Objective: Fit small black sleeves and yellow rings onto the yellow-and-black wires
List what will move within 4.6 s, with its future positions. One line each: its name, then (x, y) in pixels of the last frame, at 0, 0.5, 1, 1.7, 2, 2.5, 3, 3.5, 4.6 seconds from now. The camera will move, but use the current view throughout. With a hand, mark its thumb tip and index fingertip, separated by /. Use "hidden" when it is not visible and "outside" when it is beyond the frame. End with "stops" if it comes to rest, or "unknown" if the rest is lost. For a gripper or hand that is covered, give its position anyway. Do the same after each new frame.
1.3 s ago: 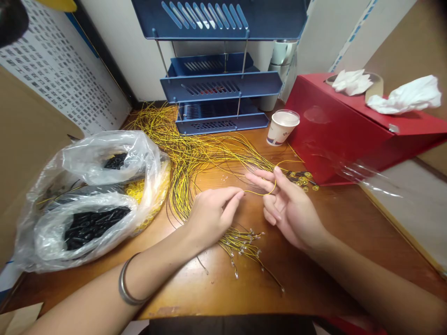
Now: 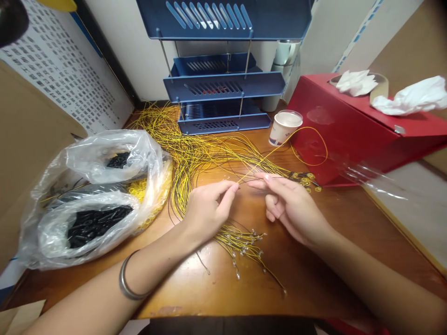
single yellow wire: (290, 136) (295, 172) (296, 174) (285, 178) (276, 176) (269, 179) (265, 173) (275, 168) (260, 192)
left hand: (236, 189)/(239, 192) (238, 192)/(238, 193) (236, 186)/(235, 186) (216, 173)/(226, 184) (226, 171)/(241, 186) (229, 172)/(244, 183) (232, 177)/(242, 186) (219, 168)/(229, 174) (238, 178)/(247, 184)
right hand: (264, 173)/(255, 177) (301, 154)/(292, 169) (308, 159)/(293, 168) (308, 160)/(293, 166) (299, 164)/(285, 173) (292, 162)/(269, 166) (293, 166)/(271, 180) (296, 165)/(279, 180) (269, 179)/(252, 185)

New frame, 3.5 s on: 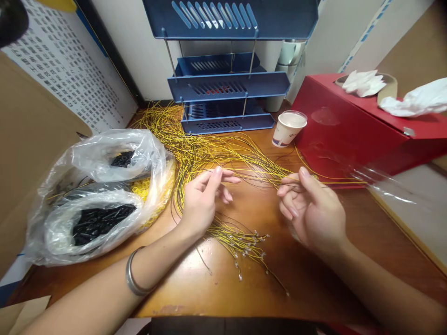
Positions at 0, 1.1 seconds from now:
single yellow wire: (279, 169) (264, 193)
left hand: (223, 168)/(232, 174) (242, 179)/(251, 185)
right hand: (301, 166)/(284, 181) (273, 180)/(255, 186)

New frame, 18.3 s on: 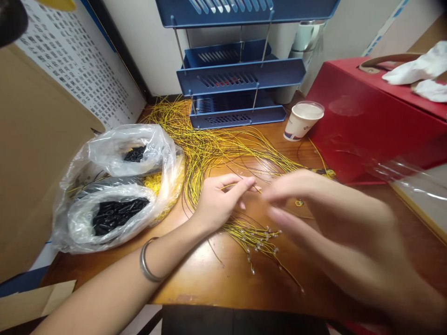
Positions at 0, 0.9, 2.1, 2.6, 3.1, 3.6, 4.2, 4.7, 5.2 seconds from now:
single yellow wire: (258, 189) (347, 196) (351, 200) stops
left hand: (254, 180)/(256, 189) (260, 182)/(255, 176) (258, 185)/(257, 185) (257, 184)/(256, 185) (255, 183)/(253, 185) (257, 184)/(255, 184) (251, 179)/(250, 183) (255, 187)/(255, 189) (253, 189)/(254, 191)

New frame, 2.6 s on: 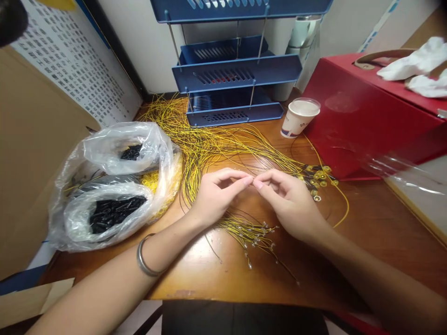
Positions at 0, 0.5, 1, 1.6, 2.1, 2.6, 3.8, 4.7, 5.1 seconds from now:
left hand: (253, 180)/(252, 181) (251, 180)/(250, 181) (253, 181)/(251, 181) (248, 176)/(246, 180) (252, 184)/(251, 186) (249, 186)/(251, 187) (253, 190)/(253, 190) (246, 183)/(247, 186) (247, 185)/(251, 176)

